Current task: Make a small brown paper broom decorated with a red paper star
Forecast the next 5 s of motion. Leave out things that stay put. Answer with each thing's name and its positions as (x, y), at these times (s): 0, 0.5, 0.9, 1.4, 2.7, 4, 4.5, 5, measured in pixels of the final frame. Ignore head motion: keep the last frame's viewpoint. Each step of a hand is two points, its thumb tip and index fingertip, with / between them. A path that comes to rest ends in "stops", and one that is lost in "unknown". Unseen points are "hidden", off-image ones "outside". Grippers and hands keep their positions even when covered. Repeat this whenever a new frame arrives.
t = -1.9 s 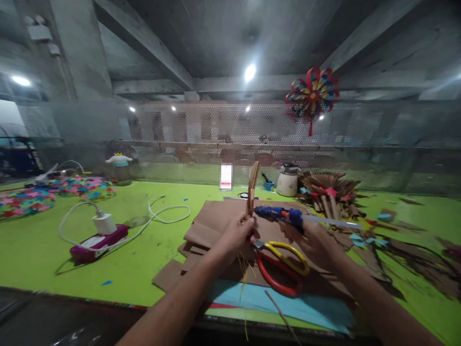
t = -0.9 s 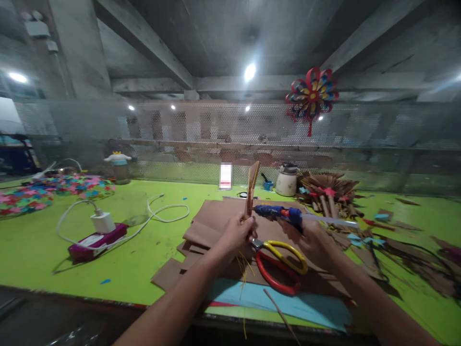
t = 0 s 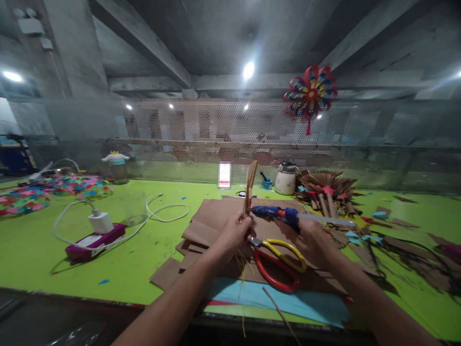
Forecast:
brown paper broom with red star: (248, 199) (248, 198) (247, 199) (250, 199) (237, 198) (256, 202) (246, 201) (242, 198)
blue hot glue gun: (281, 214) (281, 215) (286, 207) (283, 208) (295, 202) (291, 214) stops
left hand: (255, 216)/(252, 222) (255, 217)/(253, 222) (255, 215)/(251, 222) (257, 217)/(254, 223) (247, 210)/(243, 217) unknown
right hand: (280, 227)/(286, 234) (280, 227)/(284, 232) (285, 217)/(284, 233) (281, 217)/(278, 228) (291, 212)/(290, 210) (257, 197)/(264, 202) (253, 213)/(252, 215) (252, 218)/(245, 213)

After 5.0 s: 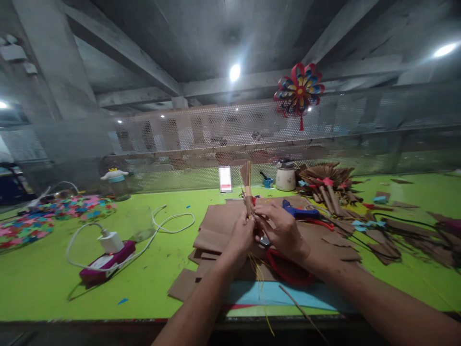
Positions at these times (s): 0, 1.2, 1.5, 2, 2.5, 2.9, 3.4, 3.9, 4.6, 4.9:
brown paper broom with red star: (249, 201) (248, 200) (248, 200) (248, 199) (252, 196) (259, 195) (261, 197) (261, 197) (246, 192) (247, 193)
blue hot glue gun: (297, 210) (297, 210) (297, 210) (297, 210) (297, 210) (297, 210) (297, 210) (293, 211) (290, 211) (302, 188)
left hand: (259, 216)/(256, 219) (259, 217)/(258, 216) (259, 216)/(258, 214) (258, 216)/(257, 215) (260, 212)/(256, 221) (261, 210)/(265, 214) (261, 210)/(266, 216) (262, 210)/(265, 214) (250, 206)/(252, 208) (250, 206)/(253, 210)
right hand: (261, 218)/(253, 215) (259, 219)/(251, 210) (259, 220)/(250, 209) (258, 221)/(251, 208) (281, 198)/(274, 195) (274, 198)/(272, 202) (278, 195)/(272, 193) (284, 187)/(279, 194) (300, 216)/(295, 212) (304, 198)/(300, 191)

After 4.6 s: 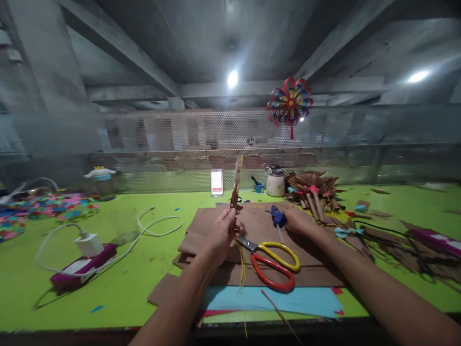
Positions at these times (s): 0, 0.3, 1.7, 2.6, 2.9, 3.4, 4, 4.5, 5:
blue hot glue gun: (278, 217) (289, 195) (270, 210) (269, 210) (268, 211) (269, 210) (269, 211) (271, 211) (279, 208)
left hand: (238, 210)/(240, 213) (238, 211)/(241, 214) (243, 216)/(241, 222) (241, 216)/(238, 223) (241, 216)/(238, 222) (244, 217)/(239, 225) (244, 218)/(239, 225) (244, 217)/(239, 224) (240, 213)/(237, 222)
right hand: (287, 222)/(283, 218) (291, 204)/(288, 198) (275, 221)/(272, 229) (273, 221)/(275, 231) (274, 221)/(276, 233) (274, 221)/(278, 233) (275, 222)/(278, 235) (276, 221)/(281, 234) (283, 218)/(277, 211)

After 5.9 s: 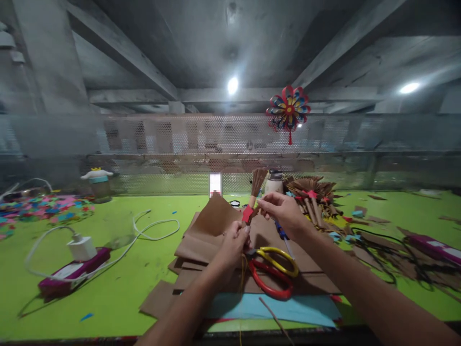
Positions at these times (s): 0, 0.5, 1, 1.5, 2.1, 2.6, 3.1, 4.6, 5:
brown paper broom with red star: (249, 211) (246, 212) (243, 208) (242, 208) (242, 208) (242, 209) (242, 208) (241, 208) (230, 207)
left hand: (251, 227)/(247, 233) (250, 227)/(247, 232) (246, 226)/(249, 228) (249, 225)/(248, 226) (249, 225)/(248, 225) (249, 225)/(247, 226) (249, 226)/(246, 227) (249, 227)/(243, 224) (239, 224)/(237, 221)
right hand: (259, 202)/(260, 205) (258, 227)/(251, 223) (254, 236)/(244, 228) (254, 236)/(244, 224) (253, 238)/(244, 224) (252, 237)/(246, 225) (252, 238)/(246, 226) (251, 229)/(245, 219) (273, 204)/(270, 207)

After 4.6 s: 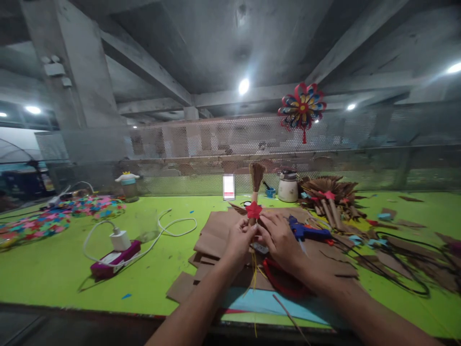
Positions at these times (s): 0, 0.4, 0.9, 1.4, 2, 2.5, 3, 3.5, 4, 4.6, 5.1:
brown paper broom with red star: (254, 208) (244, 206) (248, 203) (266, 209) (274, 220) (279, 223) (269, 212) (233, 193) (230, 194) (241, 199) (237, 198)
left hand: (262, 225)/(256, 222) (252, 222)/(250, 220) (248, 214)/(255, 218) (261, 223)/(268, 228) (274, 237)/(279, 236) (278, 239)/(286, 238) (271, 226)/(276, 226) (241, 204)/(245, 204) (236, 205)/(242, 205) (249, 209)/(253, 208) (245, 207)/(247, 207)
right hand: (263, 228)/(257, 218) (286, 204)/(283, 207) (275, 213)/(268, 209) (268, 196)/(262, 199) (274, 205)/(271, 211) (279, 212)/(273, 212) (283, 191)/(276, 199) (247, 233)/(240, 236) (245, 239)/(244, 255) (246, 228)/(252, 233) (244, 233)/(248, 240)

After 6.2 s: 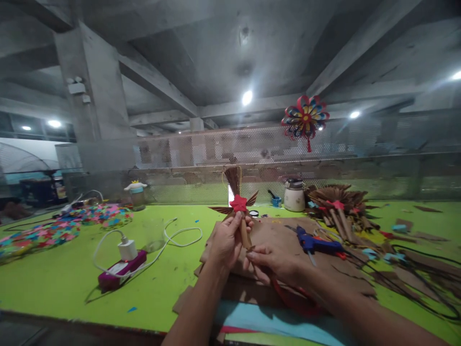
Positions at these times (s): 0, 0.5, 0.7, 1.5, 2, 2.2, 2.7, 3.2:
brown paper broom with red star: (238, 204) (251, 208) (263, 212) (255, 214) (235, 203) (243, 206) (253, 209) (238, 206)
left hand: (245, 215)/(247, 218) (254, 219)/(257, 220) (266, 225)/(269, 226) (259, 226)/(259, 228) (241, 215)/(242, 213) (250, 217)/(256, 218) (257, 223)/(263, 225) (245, 218)/(250, 220)
right hand: (249, 255)/(246, 272) (265, 222)/(274, 235) (265, 217)/(280, 234) (276, 210)/(288, 229) (273, 216)/(273, 224) (257, 230)/(255, 244) (249, 241)/(253, 254) (247, 247)/(250, 261)

